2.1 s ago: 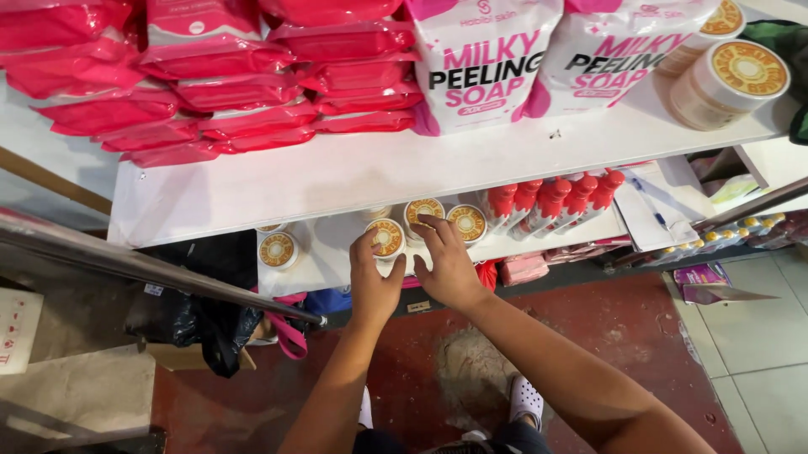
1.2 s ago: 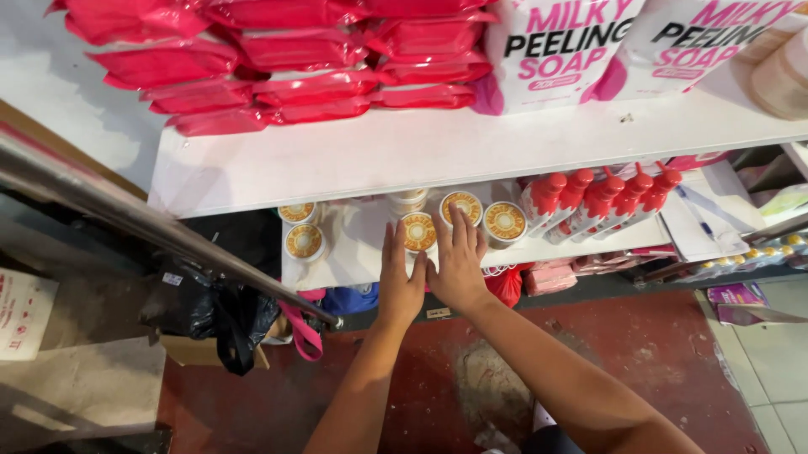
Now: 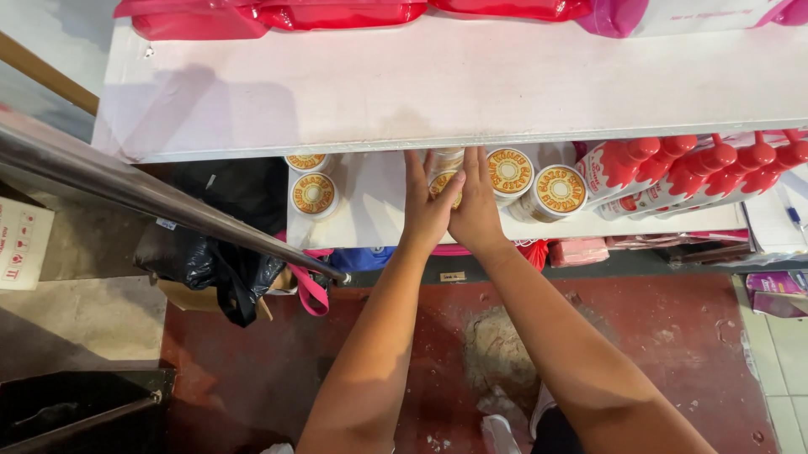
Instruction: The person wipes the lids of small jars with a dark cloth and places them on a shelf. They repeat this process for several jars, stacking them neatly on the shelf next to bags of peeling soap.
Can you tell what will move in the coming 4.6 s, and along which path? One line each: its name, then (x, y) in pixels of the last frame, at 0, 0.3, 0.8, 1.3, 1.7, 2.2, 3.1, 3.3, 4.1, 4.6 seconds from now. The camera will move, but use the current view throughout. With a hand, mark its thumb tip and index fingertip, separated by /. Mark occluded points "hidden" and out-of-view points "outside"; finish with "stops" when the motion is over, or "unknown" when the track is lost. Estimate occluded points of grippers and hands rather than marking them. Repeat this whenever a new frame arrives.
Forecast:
honey scrub jar with orange-labelled white lid: hidden hidden hidden hidden (510, 177) (526, 174) (746, 230) outside outside outside
honey scrub jar with orange-labelled white lid: (444, 156) hidden hidden hidden (496, 199) (508, 195) (495, 186) stops
left hand: (463, 174)/(415, 130) (461, 165)/(439, 137) (435, 149)/(432, 142) (444, 172)/(419, 145) (505, 207)/(466, 166) (522, 207)/(490, 165) (668, 260)/(667, 234) outside/(803, 231) outside outside
right hand: (438, 192)/(472, 137) (456, 172)/(472, 141) (476, 151)/(468, 143) (477, 162)/(472, 149) (534, 184)/(531, 167) (551, 183)/(549, 164) (790, 273)/(797, 233) outside outside outside

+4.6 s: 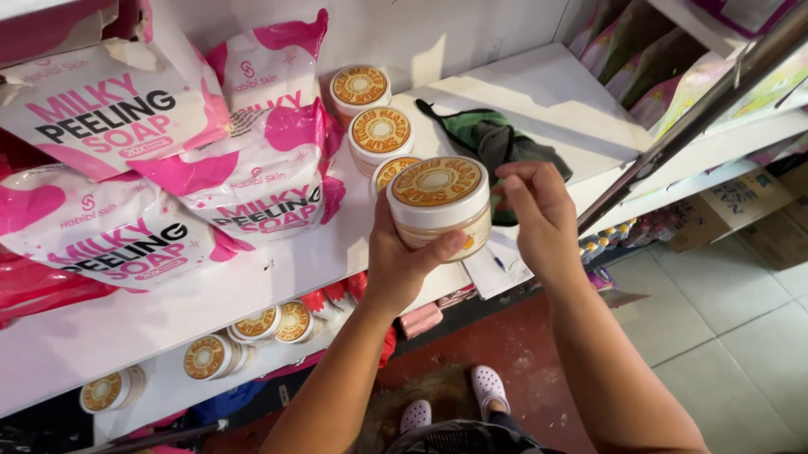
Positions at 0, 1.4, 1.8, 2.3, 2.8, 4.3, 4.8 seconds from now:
honey scrub jar with orange-labelled white lid: (439, 208) (555, 208) (533, 178) (541, 151) (535, 133) (509, 143) (523, 153)
dark grey and green cloth: (502, 149) (615, 184) (576, 141) (595, 141) (548, 197) (556, 208) (567, 209)
left hand: (459, 235)/(422, 179) (572, 205)/(536, 162) (508, 175)/(502, 156) (539, 152)/(496, 142) (574, 167)/(485, 105) (543, 176)/(464, 128) (567, 201)/(461, 138)
right hand: (511, 181)/(503, 174) (578, 168)/(548, 153) (619, 121)/(583, 105) (631, 92)/(597, 84) (594, 114)/(536, 133) (567, 156)/(541, 144) (537, 167)/(523, 152)

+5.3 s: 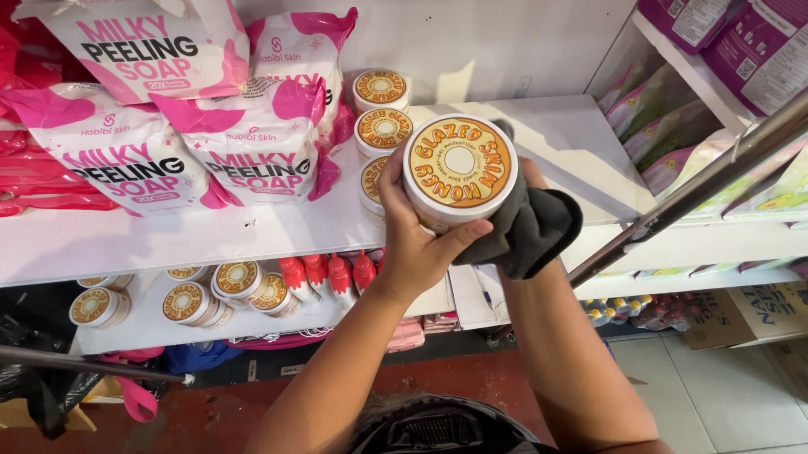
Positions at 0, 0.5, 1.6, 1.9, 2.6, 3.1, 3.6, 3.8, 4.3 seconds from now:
honey scrub jar with orange-labelled white lid: (460, 170) (437, 180) (434, 198) (461, 166) (419, 131) (380, 94) (377, 93) (370, 70) (370, 70)
dark grey and green cloth: (528, 221) (499, 205) (492, 177) stops
left hand: (488, 228)/(409, 145) (461, 230)/(396, 152) (388, 157)/(418, 144) (397, 159)/(397, 146) (424, 171)/(377, 120) (390, 120)/(344, 79) (383, 162)/(357, 118) (385, 151)/(365, 106) (386, 129)/(373, 101)
right hand: (492, 185)/(490, 164) (512, 165)/(504, 147) (465, 187)/(446, 170) (493, 156)/(467, 161) (435, 171)/(426, 139) (395, 126)/(419, 91) (399, 146)/(407, 111) (391, 142)/(396, 103) (387, 125)/(394, 100)

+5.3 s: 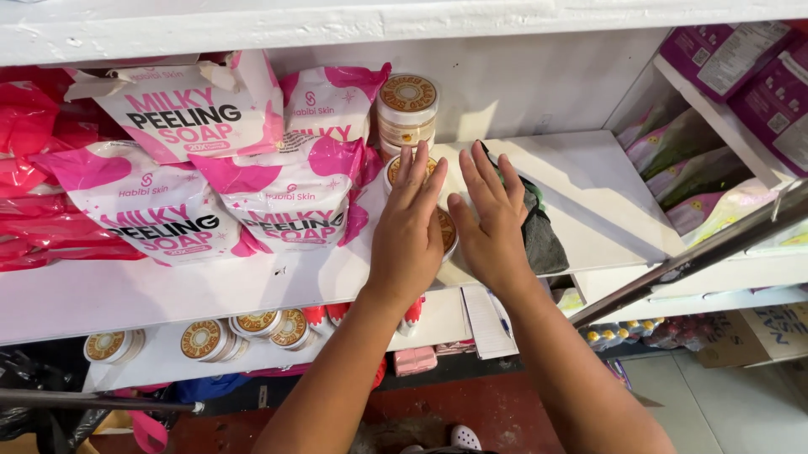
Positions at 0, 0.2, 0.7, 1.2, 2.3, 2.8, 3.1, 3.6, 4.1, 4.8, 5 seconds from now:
honey scrub jar with orange-labelled white lid: (258, 322) (258, 322) (258, 322) (258, 322) (258, 322) (258, 322) (258, 322) (258, 322) (258, 322) (262, 302) (264, 302)
left hand: (430, 207)/(445, 160) (417, 236)/(428, 185) (397, 304)/(403, 247) (334, 344)/(321, 302) (249, 394)/(230, 352) (280, 374)/(254, 332) (247, 372)/(230, 328) (221, 369)/(198, 319) (251, 337)/(243, 297) (260, 315)/(253, 305) (268, 312)/(251, 290)
right hand: (452, 202)/(463, 156) (449, 229)/(459, 179) (432, 290)/(436, 234) (377, 348)/(375, 293) (309, 371)/(299, 318) (296, 393)/(276, 338) (258, 394)/(242, 349) (232, 378)/(223, 338) (255, 341)/(249, 306) (268, 332)/(264, 309) (267, 320)/(292, 296)

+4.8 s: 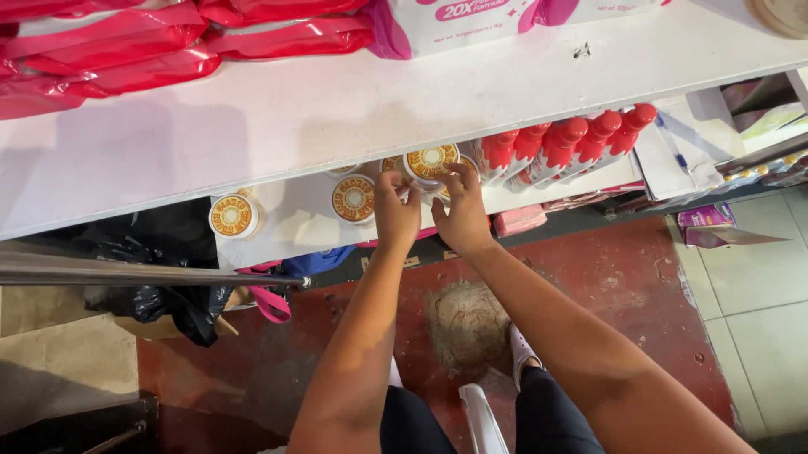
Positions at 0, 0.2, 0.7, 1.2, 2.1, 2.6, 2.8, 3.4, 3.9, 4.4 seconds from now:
honey scrub jar with orange-labelled white lid: (431, 165) (430, 166) (470, 190) (675, 212) outside outside outside outside outside outside
left hand: (417, 186)/(402, 174) (427, 181)/(399, 155) (461, 226)/(433, 186) (619, 269)/(603, 203) outside outside outside outside outside outside
right hand: (439, 203)/(438, 173) (433, 190)/(462, 157) (463, 229)/(502, 194) (607, 265)/(701, 218) outside outside outside outside outside outside

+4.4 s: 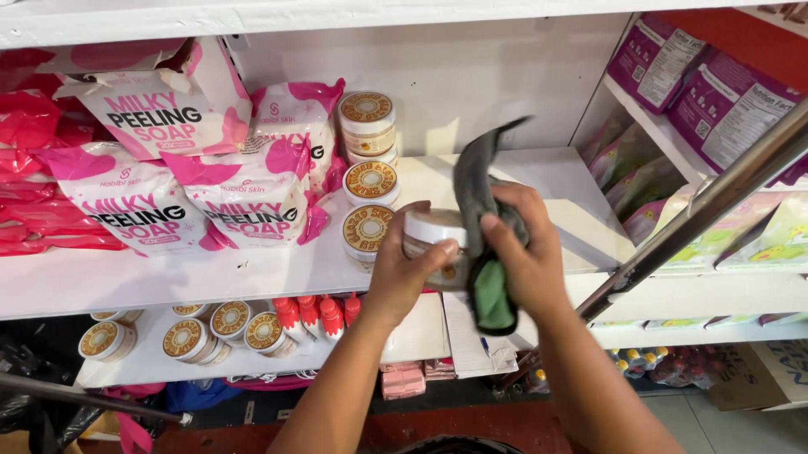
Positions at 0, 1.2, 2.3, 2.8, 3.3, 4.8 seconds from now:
honey scrub jar with orange-labelled white lid: (437, 246) (430, 251) (400, 226) (411, 212) (405, 214) (388, 210)
dark grey and green cloth: (490, 240) (485, 237) (441, 231) (451, 236) (465, 200) (471, 215)
left hand: (447, 245)/(431, 206) (432, 246)/(408, 209) (417, 218)/(395, 213) (361, 202)/(415, 193) (385, 202)/(382, 190) (392, 248)/(354, 176)
right hand: (488, 223)/(489, 196) (495, 214)/(473, 189) (414, 234)/(442, 214) (455, 226)/(469, 213) (463, 189)/(470, 178) (441, 204)/(422, 194)

